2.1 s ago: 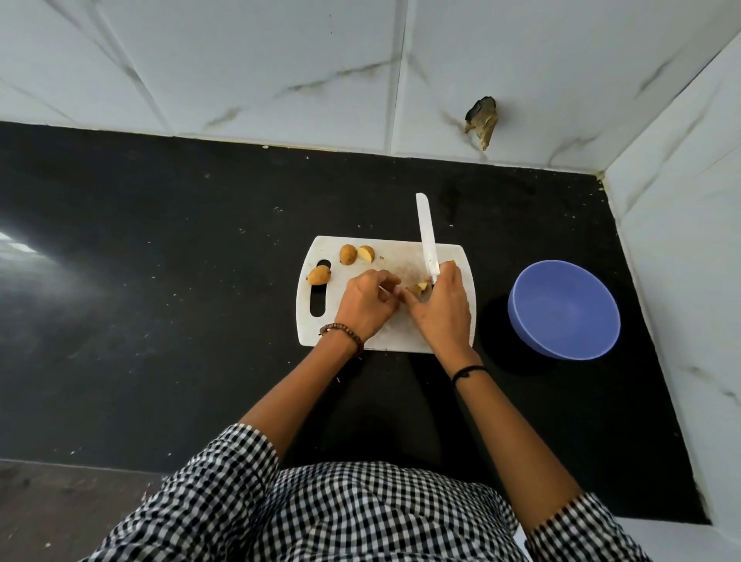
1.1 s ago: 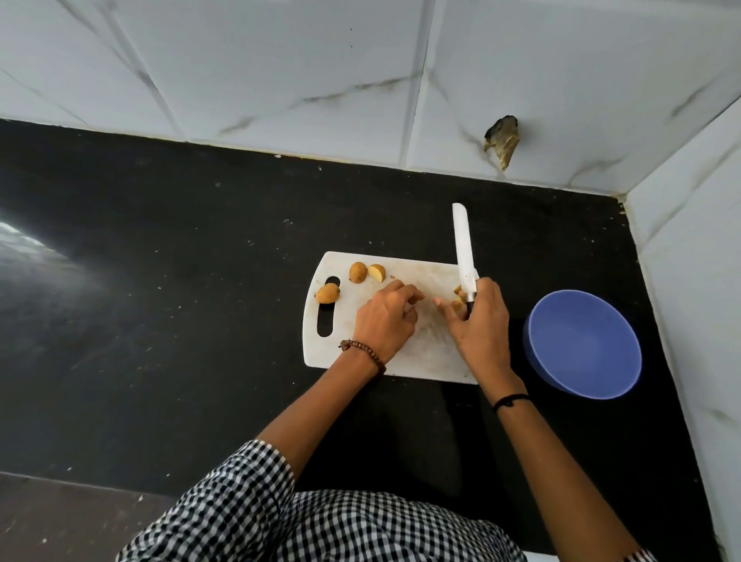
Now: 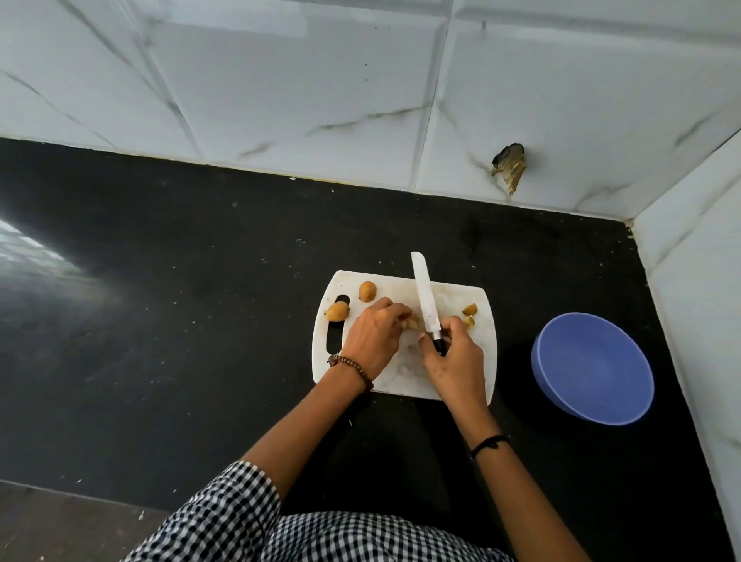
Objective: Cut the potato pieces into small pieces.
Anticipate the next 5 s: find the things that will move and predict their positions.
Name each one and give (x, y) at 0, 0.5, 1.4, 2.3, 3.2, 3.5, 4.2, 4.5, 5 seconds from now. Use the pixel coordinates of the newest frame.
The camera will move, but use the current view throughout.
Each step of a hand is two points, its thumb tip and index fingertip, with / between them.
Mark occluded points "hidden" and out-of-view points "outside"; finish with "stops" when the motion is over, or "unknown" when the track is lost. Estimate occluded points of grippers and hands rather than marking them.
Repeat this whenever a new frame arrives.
kitchen knife with black handle: (427, 304) (431, 336) (418, 323) (433, 366) (429, 312) (422, 299) (441, 324) (444, 342) (430, 348)
potato half: (411, 321) (417, 330) (416, 333) (416, 331) (416, 330) (410, 325) (420, 336) (420, 341) (419, 342)
left hand: (400, 323)/(409, 311) (416, 336)/(416, 324) (411, 337)/(417, 329) (411, 334)/(413, 330) (403, 331)/(411, 321) (404, 328)/(405, 314) (418, 343)/(419, 329) (418, 349)/(417, 334) (416, 342)/(417, 333)
right hand: (421, 333)/(430, 330) (437, 363)/(436, 349) (419, 379)/(432, 333) (441, 399)/(448, 360) (425, 341)/(434, 346) (417, 329)/(427, 331) (436, 349)/(442, 350) (442, 365)/(444, 364) (441, 373)/(436, 366)

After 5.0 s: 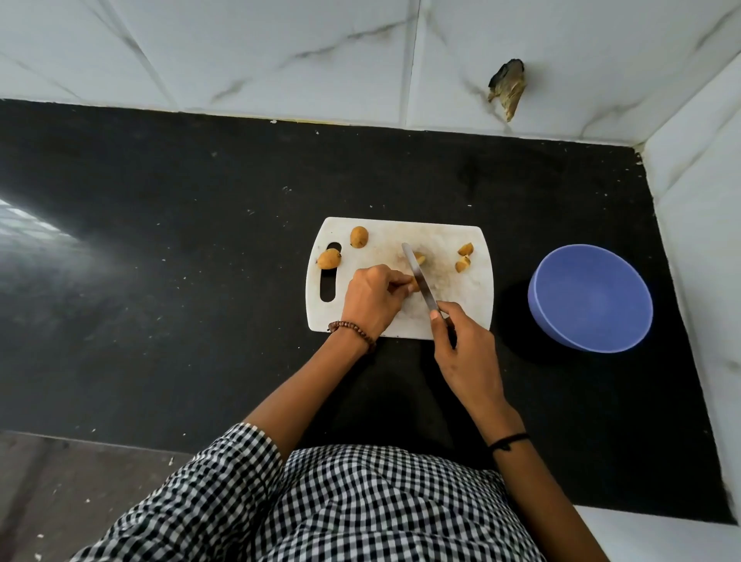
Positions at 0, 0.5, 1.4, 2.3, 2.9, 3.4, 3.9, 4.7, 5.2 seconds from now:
kitchen knife with black handle: (424, 289) (423, 290) (430, 304) (457, 307) (426, 296) (424, 294) (420, 289) (432, 322) (445, 334)
right hand: (435, 312)/(430, 307) (436, 314)/(434, 310) (445, 325)/(443, 316) (470, 330)/(464, 322) (438, 316)/(433, 317) (435, 314)/(431, 317) (426, 310)/(428, 301) (443, 345)/(440, 336) (455, 362)/(453, 350)

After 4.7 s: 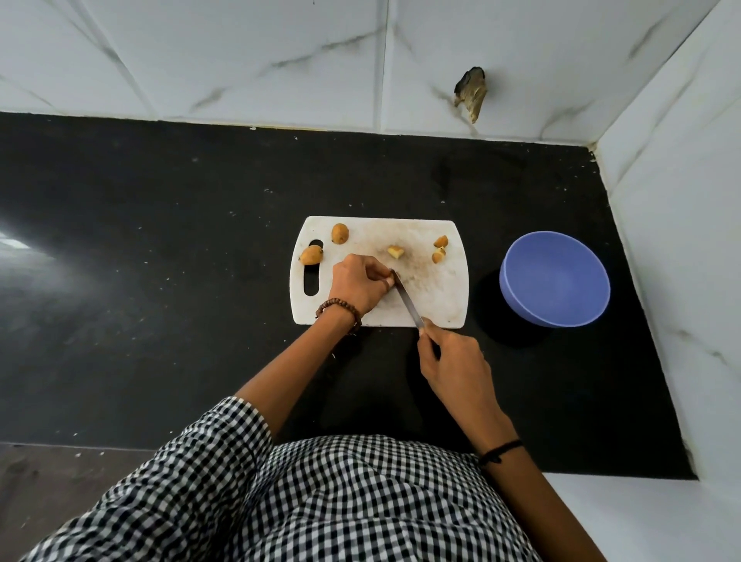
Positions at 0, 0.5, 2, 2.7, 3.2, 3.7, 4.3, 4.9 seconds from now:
kitchen knife with black handle: (412, 308) (425, 318) (441, 282) (423, 283) (410, 280) (400, 281) (393, 280) (391, 281)
potato half: (393, 279) (395, 278) (432, 264) stops
potato wedge: (396, 251) (396, 251) (399, 247) (392, 268) (390, 270) stops
left hand: (390, 280)/(389, 275) (384, 282)/(386, 278) (398, 237)/(391, 239) (391, 270)/(391, 254) (385, 270)/(386, 264) (380, 272)/(381, 267) stops
right hand: (423, 329)/(421, 322) (435, 344)/(434, 334) (451, 306)/(450, 299) (432, 305)/(428, 314) (422, 303)/(417, 313) (409, 302)/(408, 314) (399, 308)/(405, 303) (398, 302)/(402, 299)

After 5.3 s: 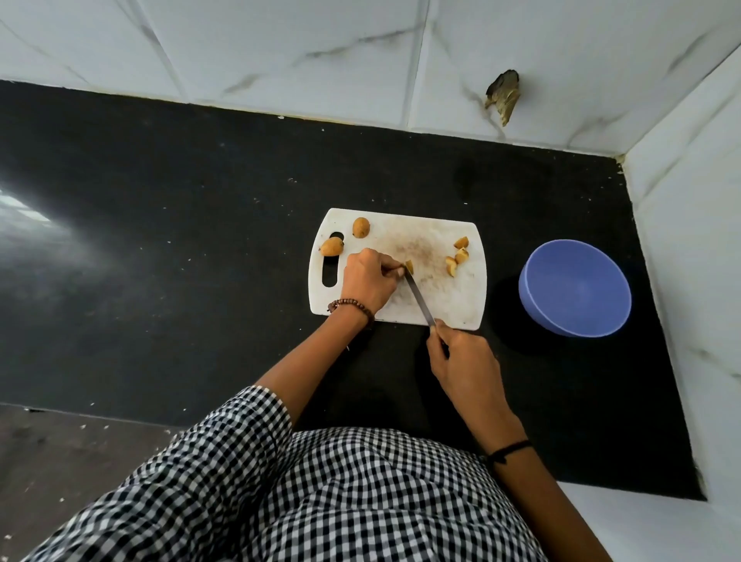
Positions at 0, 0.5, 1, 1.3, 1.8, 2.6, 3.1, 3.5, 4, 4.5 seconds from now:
kitchen knife with black handle: (424, 306) (438, 311) (439, 288) (431, 278) (424, 274) (419, 271) (416, 267) (411, 263) (417, 287) (429, 281)
left hand: (398, 268)/(399, 264) (398, 261)/(398, 250) (407, 256)/(406, 257) (406, 257)/(409, 256) (405, 259)/(404, 253) (397, 261)/(408, 258) (400, 259)/(408, 258) (399, 260)/(406, 255) (399, 259)/(402, 253) (387, 263)/(398, 255)
right hand: (431, 328)/(432, 332) (446, 339)/(442, 350) (445, 310)/(437, 323) (437, 296)/(430, 316) (429, 295)/(433, 279) (422, 296)/(430, 270) (419, 291)/(426, 266) (410, 285)/(418, 264) (421, 311)/(429, 279) (431, 307)/(440, 279)

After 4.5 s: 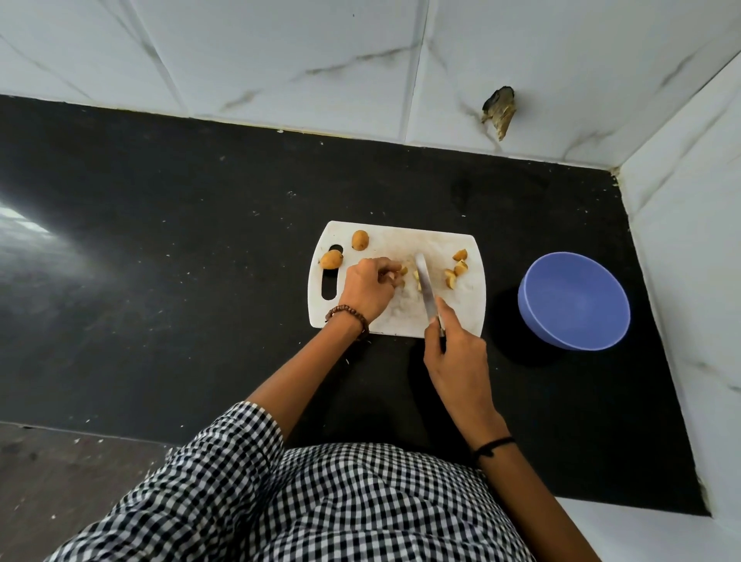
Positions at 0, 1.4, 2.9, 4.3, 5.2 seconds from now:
kitchen knife with black handle: (428, 294) (433, 283) (472, 295) (435, 292) (409, 275)
small whole potato: (360, 240) (360, 240) (397, 266) (401, 273) (397, 273)
potato wedge: (403, 270) (445, 275) stops
left hand: (386, 276)/(397, 267) (396, 267)/(395, 256) (407, 269)/(395, 255) (401, 283)/(397, 261) (396, 274)/(396, 264)
right hand: (431, 321)/(439, 293) (434, 304)/(441, 286) (473, 309)/(459, 322) (438, 305)/(430, 315) (414, 301)/(419, 289)

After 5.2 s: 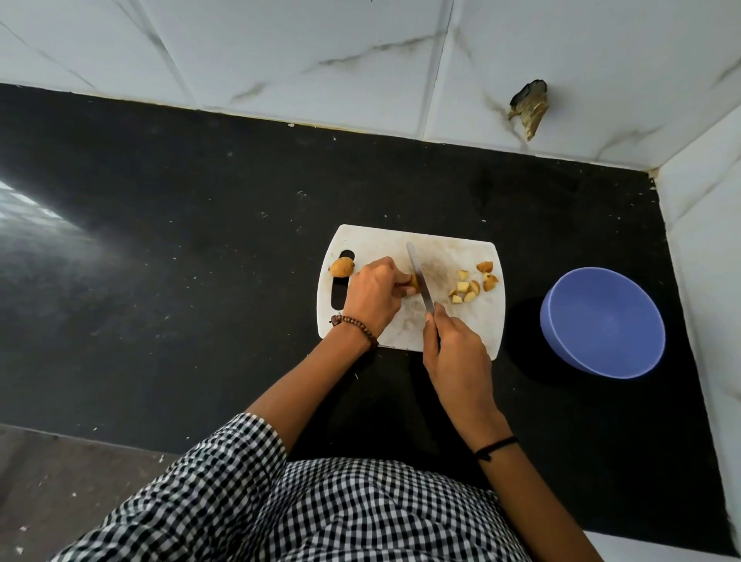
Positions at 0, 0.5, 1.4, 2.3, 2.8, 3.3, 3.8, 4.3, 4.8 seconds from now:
kitchen knife with black handle: (424, 289) (413, 268) (441, 334) (452, 303) (447, 299) (428, 263) (421, 257) (433, 262) (441, 279)
left hand: (410, 285)/(410, 274) (406, 284)/(407, 280) (409, 286)/(408, 282) (427, 289)/(411, 265) (422, 291)/(410, 271) (392, 281)/(407, 270) (394, 276)/(409, 271) (407, 289)/(411, 267) (406, 292)/(415, 266)
right hand: (428, 317)/(434, 302) (416, 304)/(432, 274) (452, 354)/(457, 353) (461, 326)/(459, 334) (453, 320)/(448, 329) (409, 292)/(421, 295) (407, 285)/(416, 294) (424, 291)/(427, 301) (432, 303)/(436, 316)

